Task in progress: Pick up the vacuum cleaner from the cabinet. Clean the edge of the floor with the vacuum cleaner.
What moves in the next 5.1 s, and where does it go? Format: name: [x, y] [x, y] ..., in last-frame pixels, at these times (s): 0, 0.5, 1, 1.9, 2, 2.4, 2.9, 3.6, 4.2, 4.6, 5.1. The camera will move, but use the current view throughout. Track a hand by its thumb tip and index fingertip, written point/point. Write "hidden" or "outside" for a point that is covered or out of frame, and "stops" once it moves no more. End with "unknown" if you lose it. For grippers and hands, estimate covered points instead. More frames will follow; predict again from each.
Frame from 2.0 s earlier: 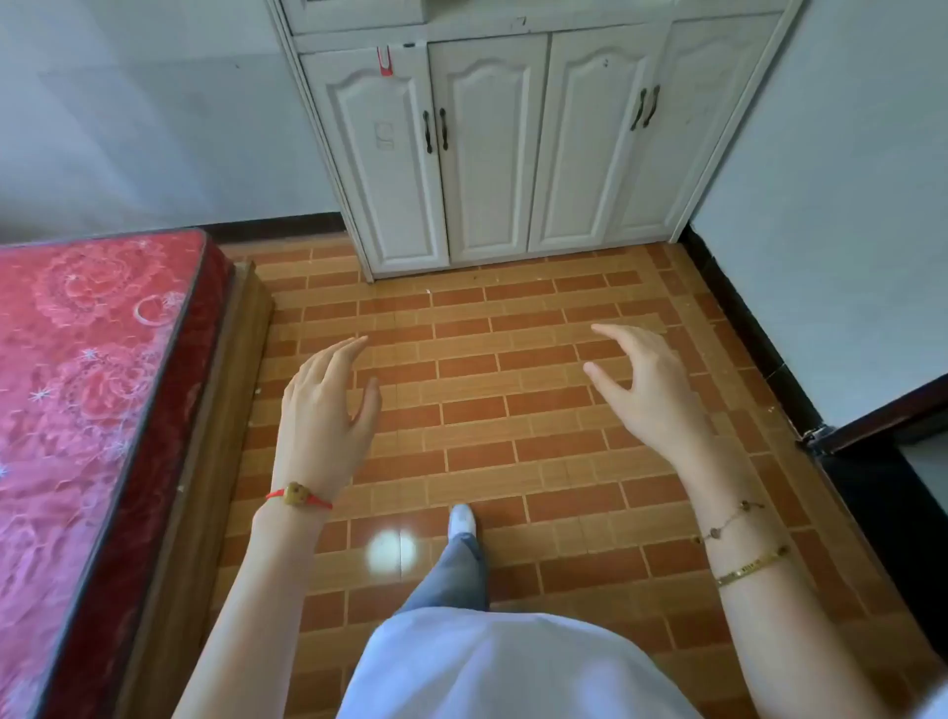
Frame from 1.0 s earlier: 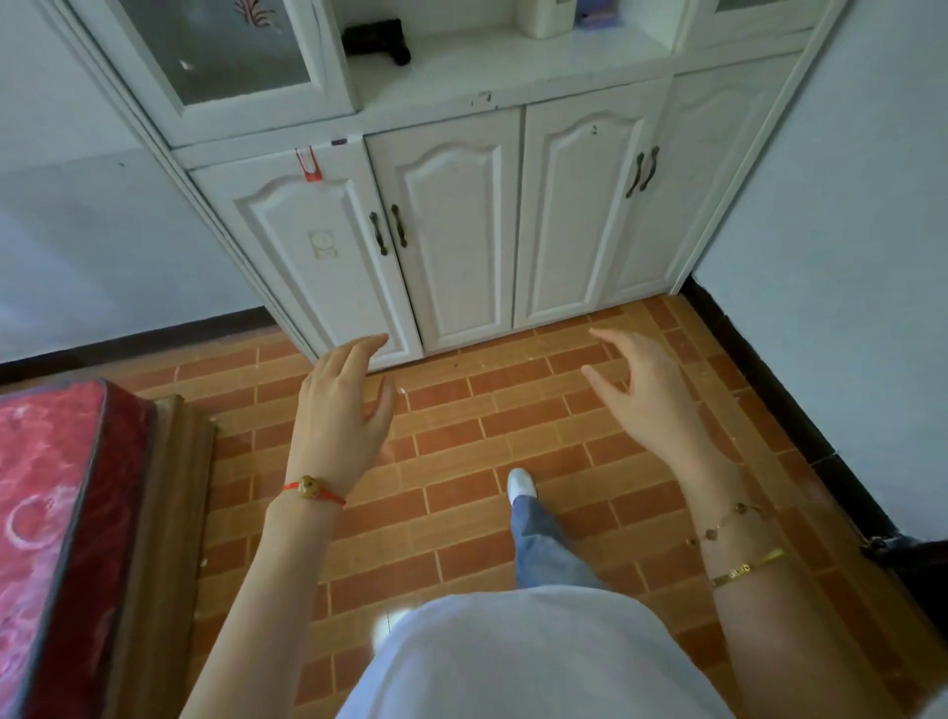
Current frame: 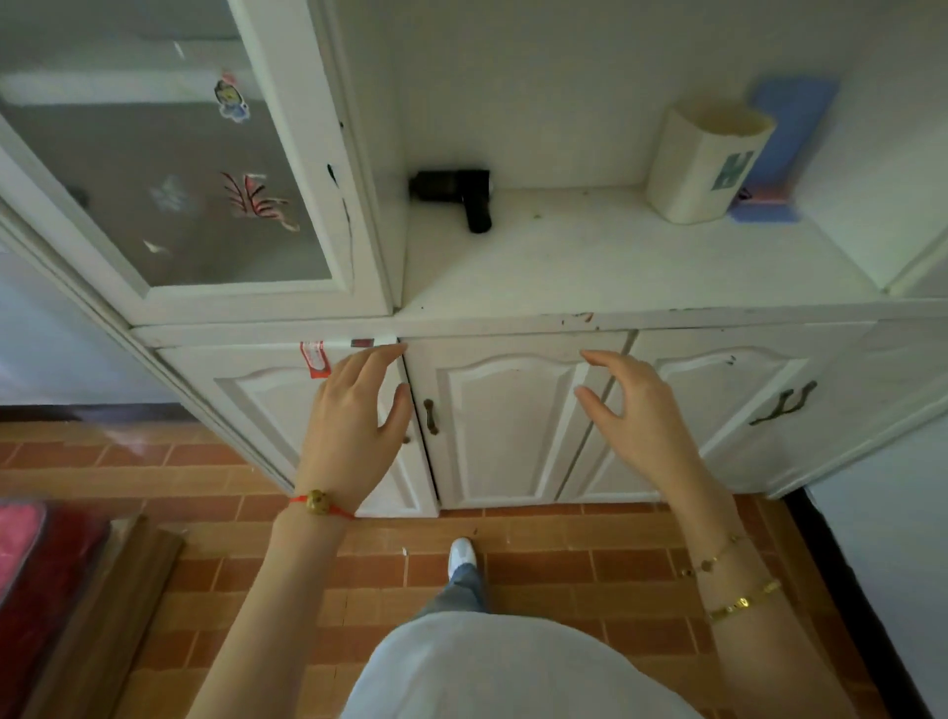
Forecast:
black handheld vacuum cleaner: [464, 188] [464, 188] [464, 188] [468, 182] [472, 180] [500, 167] [542, 210] [620, 299] [695, 476] [947, 663] outside
left hand: [398, 390]/[400, 350] [446, 263]/[450, 241] [456, 281]/[455, 269] [458, 278]/[456, 264] [457, 279]/[455, 264] [456, 280]/[456, 265] [457, 280]/[454, 273] [514, 306]/[523, 306] [586, 397]/[597, 402] [751, 495]/[759, 502] outside
right hand: [577, 388]/[584, 352] [536, 241]/[543, 220] [515, 205]/[524, 197] [467, 196]/[482, 206] [470, 194]/[478, 206] [499, 190]/[494, 192] [550, 205]/[527, 228] [602, 315]/[597, 325] [658, 477]/[643, 485] [878, 648]/[850, 648] outside

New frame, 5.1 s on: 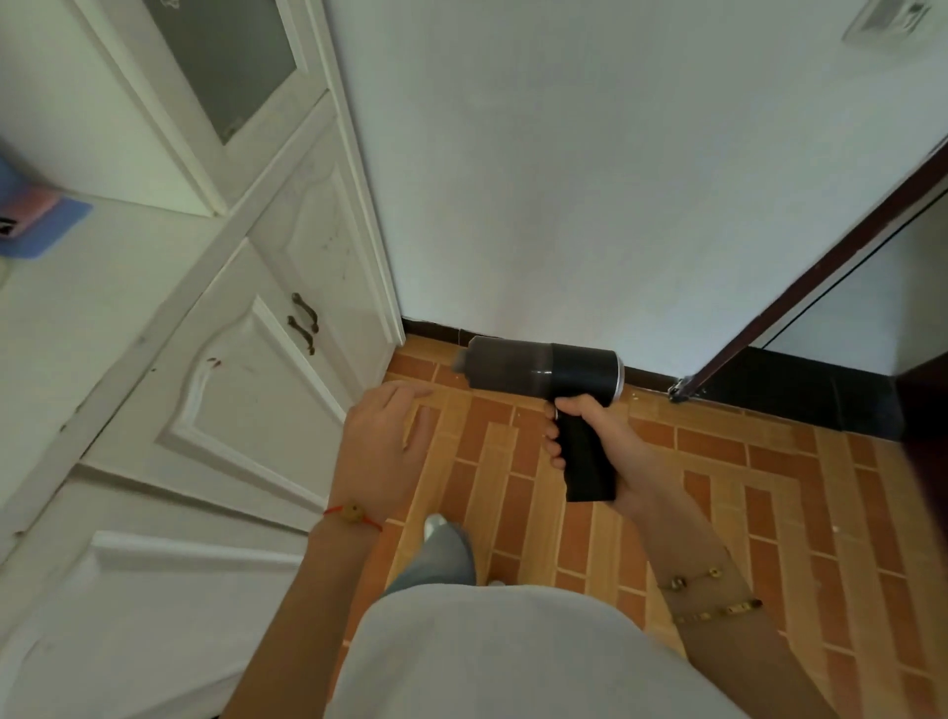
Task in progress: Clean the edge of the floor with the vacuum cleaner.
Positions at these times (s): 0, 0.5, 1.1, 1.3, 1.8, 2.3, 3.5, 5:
black handheld vacuum cleaner: [564, 375] [526, 242] [478, 165] [482, 169] [482, 202] [466, 291] [443, 356] [415, 355]
left hand: [428, 406]/[431, 399] [425, 279]/[427, 279] [392, 212]/[397, 208] [393, 211]/[397, 209] [397, 240]/[399, 241] [411, 318]/[411, 319] [424, 403]/[418, 394] [423, 403]/[417, 394]
right hand: [545, 408]/[543, 420] [513, 266]/[512, 278] [467, 186]/[468, 198] [470, 184]/[468, 208] [475, 218]/[478, 220] [460, 299]/[466, 304] [438, 363]/[443, 357] [413, 363]/[415, 356]

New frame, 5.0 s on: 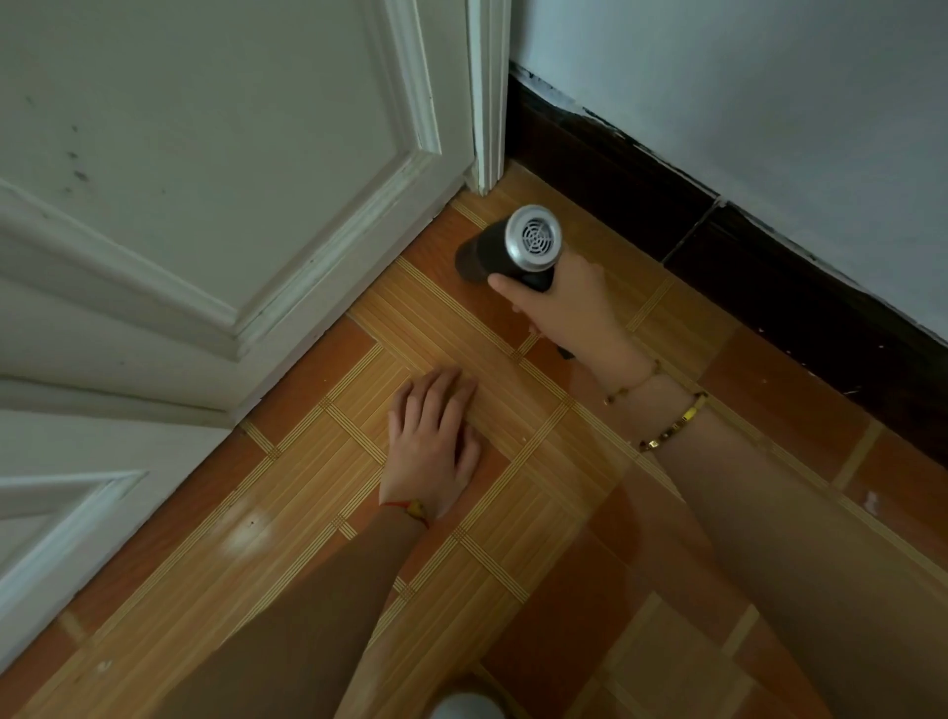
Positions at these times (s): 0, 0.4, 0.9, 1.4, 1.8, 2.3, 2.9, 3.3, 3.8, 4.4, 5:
black handheld vacuum cleaner: [512, 252] [462, 252] [398, 313] [381, 313] [456, 240] [518, 194] [578, 189] [608, 207] [711, 294] [674, 385] [608, 430]
right hand: [490, 278]/[511, 254] [446, 281]/[462, 269] [391, 350]/[405, 330] [370, 348]/[384, 313] [429, 270]/[455, 250] [491, 222]/[529, 183] [545, 212]/[593, 175] [571, 231]/[622, 195] [672, 315]/[717, 280] [648, 415]/[671, 385] [583, 461]/[613, 399]

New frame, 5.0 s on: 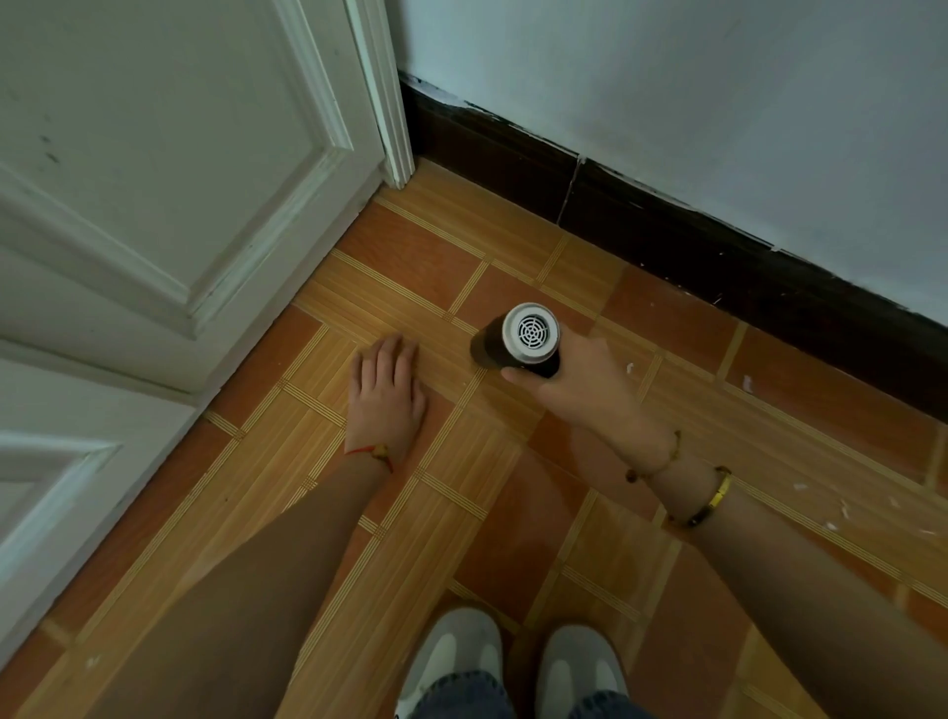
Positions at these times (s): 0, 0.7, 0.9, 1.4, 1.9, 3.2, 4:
black handheld vacuum cleaner: [520, 342] [596, 331] [595, 356] [649, 368] [721, 301] [706, 351] [757, 409]
left hand: [415, 377]/[406, 348] [417, 385]/[408, 350] [441, 383]/[431, 350] [519, 381]/[519, 347] [538, 378]/[541, 342] [539, 380]/[538, 344] [602, 404]/[605, 372]
right hand: [502, 369]/[522, 320] [571, 353]/[606, 306] [577, 385]/[598, 337] [627, 391]/[647, 361] [693, 312]/[737, 287] [679, 371]/[704, 345] [729, 426]/[760, 400]

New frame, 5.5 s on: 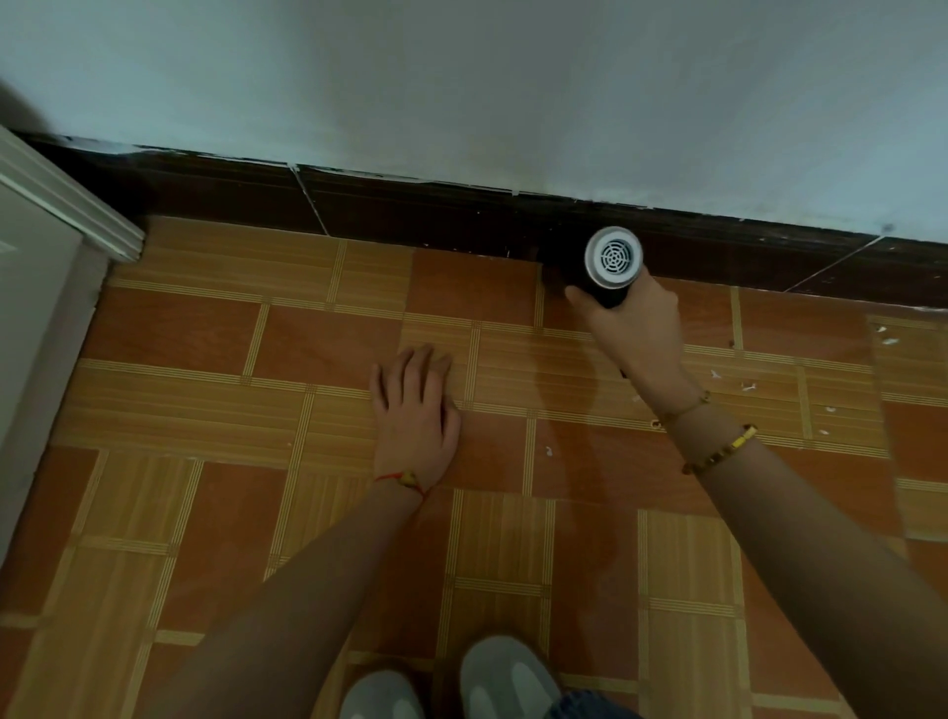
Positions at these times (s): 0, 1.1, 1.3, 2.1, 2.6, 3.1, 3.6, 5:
black handheld vacuum cleaner: [597, 265] [620, 400] [613, 443] [677, 430] [678, 428] [727, 398] [739, 382] [767, 440]
left hand: [445, 397]/[443, 359] [445, 405]/[438, 367] [461, 417]/[457, 378] [534, 411]/[538, 377] [534, 414]/[540, 377] [562, 406]/[560, 372] [572, 407]/[565, 362] [598, 407]/[565, 372]
right hand: [567, 289]/[607, 256] [602, 427]/[629, 385] [596, 478]/[616, 421] [650, 451]/[690, 407] [653, 454]/[687, 407] [708, 421]/[737, 371] [728, 414]/[739, 364] [757, 467]/[761, 416]

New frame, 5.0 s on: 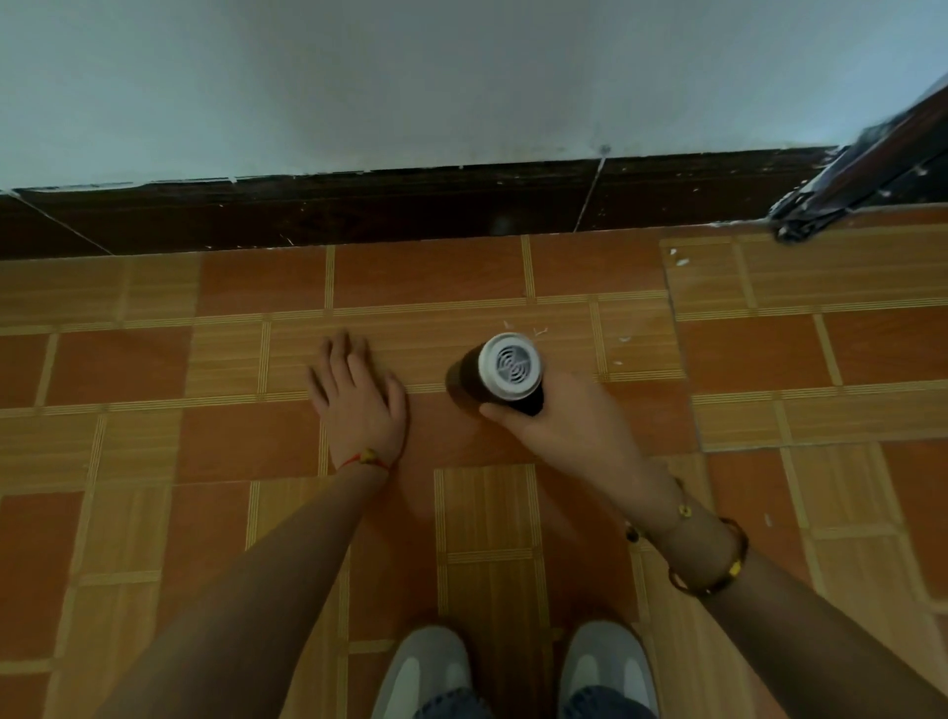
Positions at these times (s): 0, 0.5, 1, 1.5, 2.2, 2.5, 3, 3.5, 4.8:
black handheld vacuum cleaner: [501, 375] [583, 320] [535, 304] [501, 258] [445, 238] [419, 236] [541, 236] [598, 235] [554, 420]
left hand: [385, 373]/[358, 344] [386, 372]/[356, 344] [384, 372]/[355, 343] [386, 373]/[357, 343] [384, 372]/[358, 344] [385, 372]/[358, 344] [387, 374]/[359, 345] [386, 374]/[356, 344] [394, 393]/[386, 356]
right hand: [482, 402]/[503, 353] [557, 344]/[593, 313] [512, 330]/[543, 282] [480, 283]/[511, 232] [424, 262]/[451, 215] [396, 262]/[425, 210] [516, 262]/[554, 218] [570, 262]/[610, 221] [539, 455]/[553, 405]

